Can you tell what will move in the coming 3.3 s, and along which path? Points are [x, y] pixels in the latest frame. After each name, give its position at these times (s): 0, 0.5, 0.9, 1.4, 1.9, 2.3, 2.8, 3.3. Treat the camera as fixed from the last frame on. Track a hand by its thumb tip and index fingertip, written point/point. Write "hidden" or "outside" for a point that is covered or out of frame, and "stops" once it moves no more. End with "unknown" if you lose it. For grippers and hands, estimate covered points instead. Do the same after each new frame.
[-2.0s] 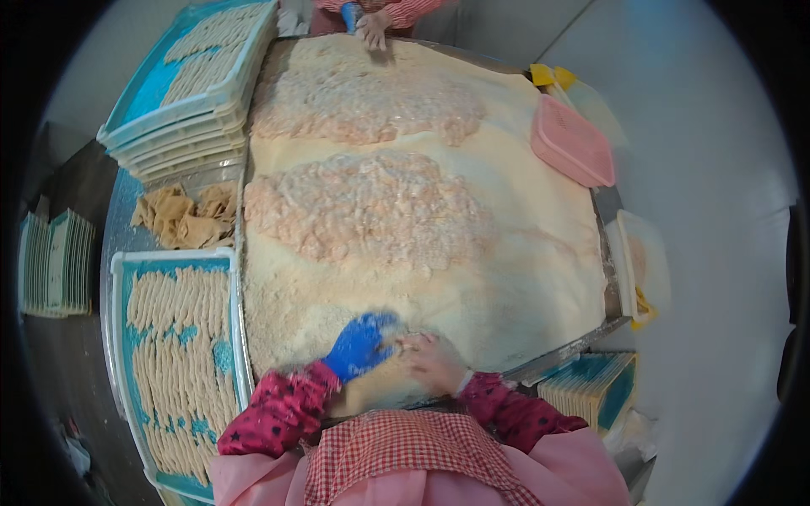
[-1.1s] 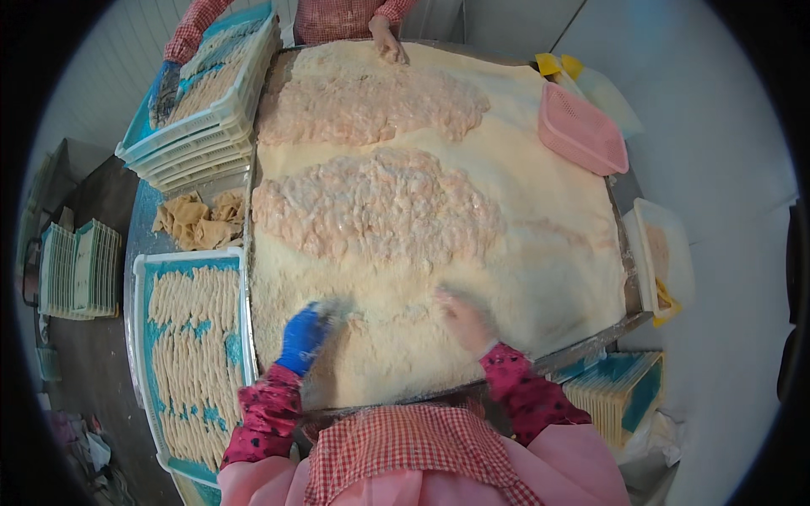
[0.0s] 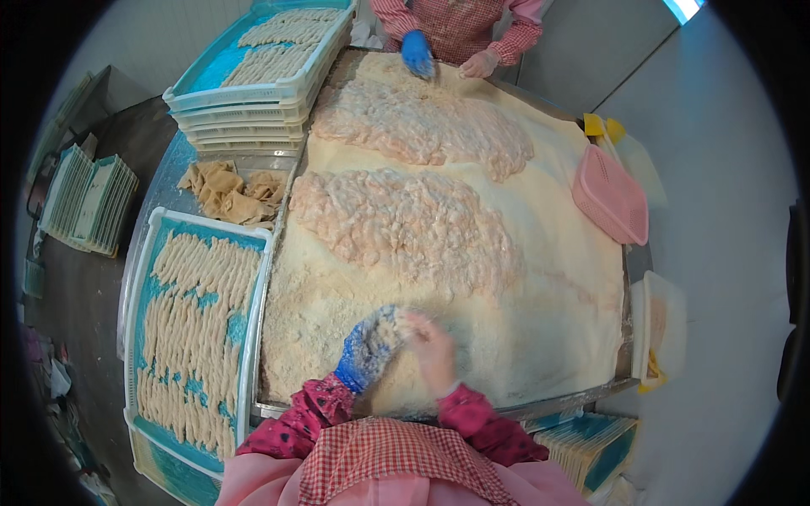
breaded meat strip: [392, 329] [404, 350] [351, 333] hidden hidden hidden hidden hidden
breaded meat strip: hidden hidden hidden hidden [376, 332] [356, 333] [411, 324] [393, 325]
left hand: [370, 323]/[384, 309] [399, 334]/[416, 325] [330, 315]/[353, 305] [367, 336]/[367, 321] [368, 326]/[373, 316] [338, 316]/[364, 307] [407, 344]/[404, 295] [389, 380]/[397, 296]
right hand: [406, 332]/[405, 315] [398, 343]/[398, 311] [373, 320]/[369, 298] [434, 361]/[426, 351] [416, 378]/[406, 367] [436, 349]/[432, 338] [403, 366]/[410, 308] [400, 397]/[406, 321]

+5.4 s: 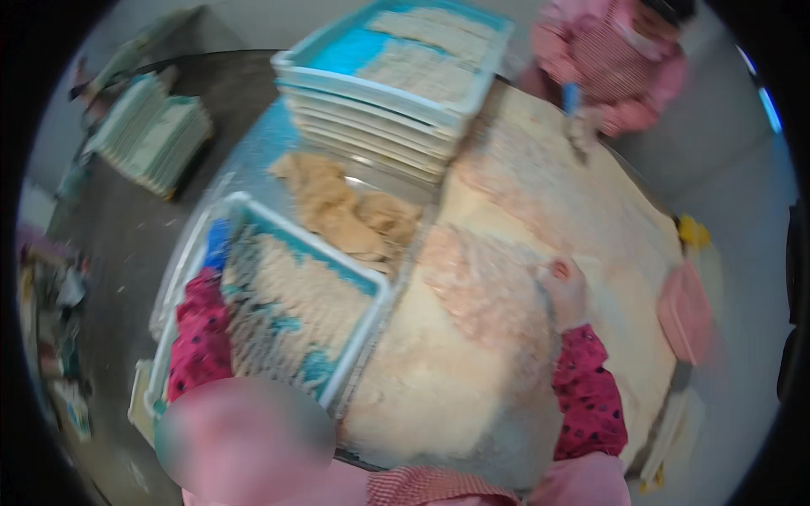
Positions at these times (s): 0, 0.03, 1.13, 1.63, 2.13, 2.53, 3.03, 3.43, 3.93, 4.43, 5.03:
breaded meat strip: hidden hidden hidden hidden hidden hidden [466, 424] [469, 423] [484, 426] [488, 432] [432, 395]
left hand: [233, 215]/[246, 214] [233, 216]/[248, 215] [430, 415]/[438, 399] [458, 418]/[468, 399] [457, 422]/[468, 398] [484, 429]/[496, 413] [468, 403]/[477, 402] [463, 399]/[482, 397] [470, 403]/[495, 398] [472, 415]/[482, 402] [413, 371]/[438, 366]
right hand: [544, 287]/[547, 278] [549, 289]/[552, 279] [562, 411]/[570, 407] [541, 401]/[553, 397] [531, 443]/[539, 422] [535, 441]/[544, 424] [531, 424]/[536, 409] [538, 428]/[537, 423] [519, 429]/[528, 417] [494, 438]/[505, 408] [563, 388]/[571, 376]

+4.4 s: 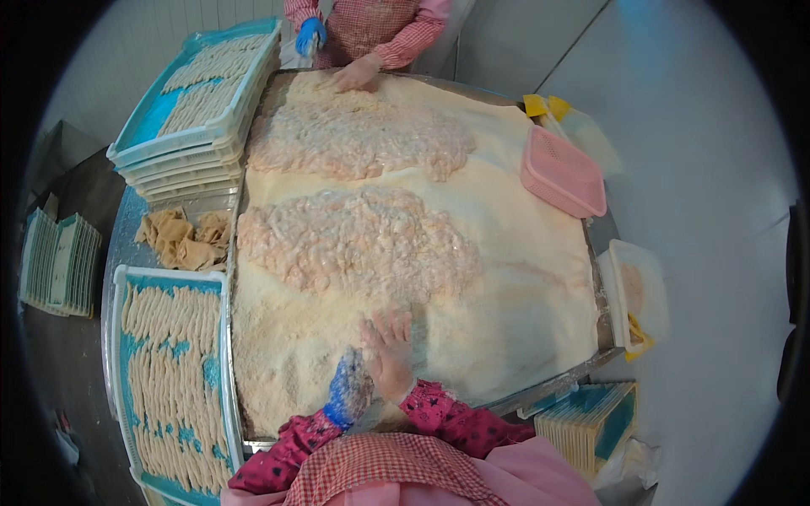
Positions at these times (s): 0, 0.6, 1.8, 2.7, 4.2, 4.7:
breaded meat strip: [367, 361] [296, 346] hidden hidden hidden hidden
left hand: [352, 353]/[363, 338] [269, 332]/[287, 319] [121, 385]/[117, 377] [347, 356]/[348, 349] [261, 422]/[237, 404] outside
right hand: [357, 361]/[352, 327] [445, 292]/[449, 278] [435, 350]/[429, 339] [447, 290]/[450, 278] [403, 358]/[389, 348] [378, 355]/[369, 333]

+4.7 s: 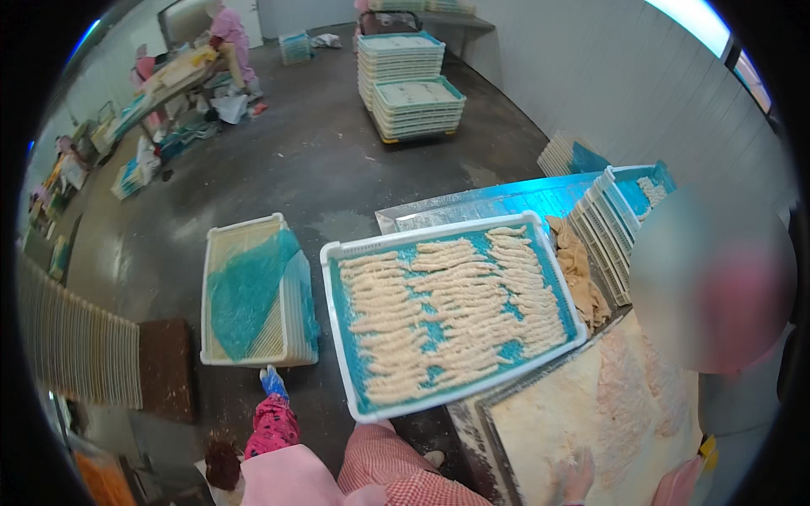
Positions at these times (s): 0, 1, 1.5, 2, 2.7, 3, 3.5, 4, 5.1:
white perforated plastic tray: [246, 293] [281, 214] [462, 290] [469, 306] [472, 297] stops
teal plastic liner sheet: [248, 291] [248, 291] [248, 291] [248, 291] [441, 291] [458, 305] [467, 174] [457, 273] [465, 295]
left hand: [268, 363]/[267, 362] [285, 340]/[291, 338] [331, 353]/[336, 357] [320, 355]/[315, 331] [424, 307]/[428, 279] [445, 339]/[480, 299] [257, 172]/[264, 158] [348, 372]/[359, 366] [489, 245]/[493, 228]
right hand: [564, 464]/[578, 451] [512, 380]/[532, 356] [488, 359]/[506, 352] [543, 384]/[568, 382] [558, 348]/[585, 326] [534, 306]/[532, 290] [688, 235]/[691, 233] [571, 314]/[565, 313] [553, 364]/[566, 349]

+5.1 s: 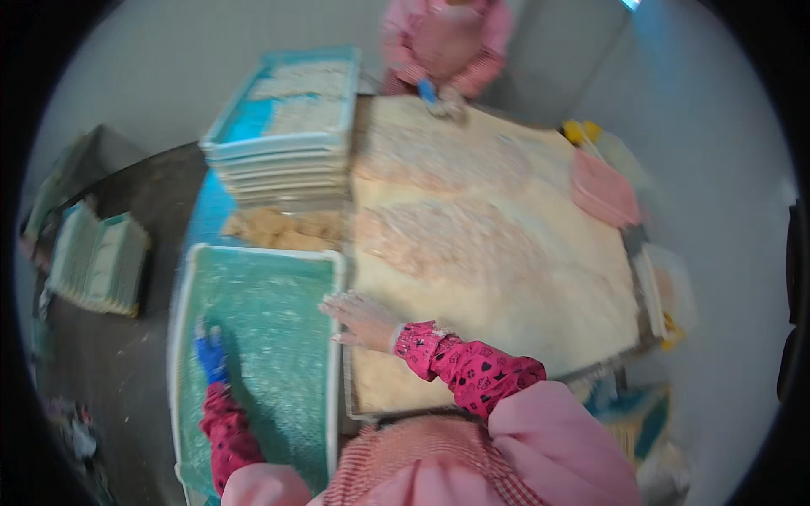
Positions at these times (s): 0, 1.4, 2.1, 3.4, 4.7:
breaded meat strip: hidden hidden [427, 342] [442, 345] [450, 323]
left hand: [217, 331]/[204, 317] [442, 356]/[437, 341] [429, 321]/[438, 322] [421, 337]/[438, 327] [460, 326]/[461, 312]
right hand: [342, 334]/[336, 310] [509, 339]/[503, 334] [509, 330]/[505, 319] [472, 322]/[473, 290] [497, 287]/[499, 280]

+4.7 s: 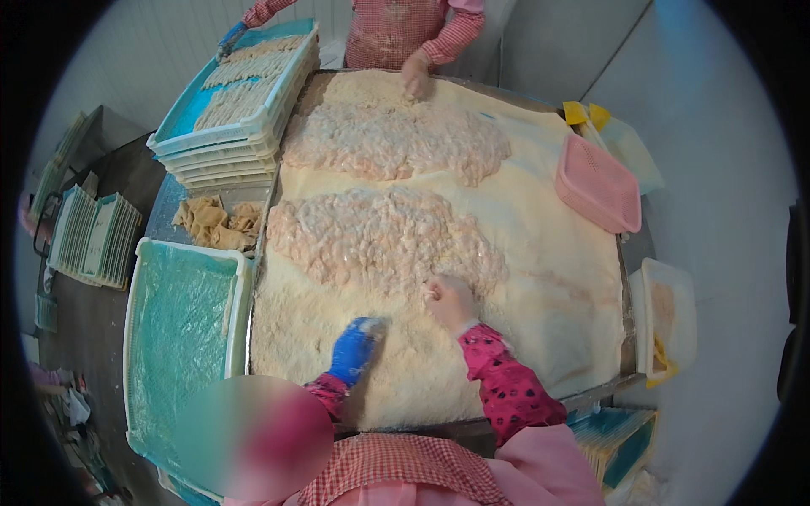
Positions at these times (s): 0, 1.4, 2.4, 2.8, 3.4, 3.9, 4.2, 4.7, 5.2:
breaded meat strip: [376, 329] hidden [231, 307] stops
breaded meat strip: [430, 291] [413, 340] [174, 367] [211, 408] stops
breaded meat strip: hidden hidden hidden hidden [376, 340] [392, 361] [396, 367] [328, 364] [218, 456]
left hand: [376, 338]/[380, 322] [393, 364]/[395, 339] [183, 362]/[193, 346] [244, 369]/[237, 347] [368, 336]/[377, 329] [361, 343]/[394, 329] [400, 369]/[400, 337] [308, 353]/[326, 343] [204, 455]/[207, 443]
right hand: [432, 295]/[435, 288] [433, 356]/[438, 338] [430, 361]/[421, 346] [364, 369]/[348, 357] [439, 359]/[436, 346] [410, 360]/[406, 339] [395, 352]/[391, 325] [386, 307]/[386, 283] [436, 259]/[434, 253]

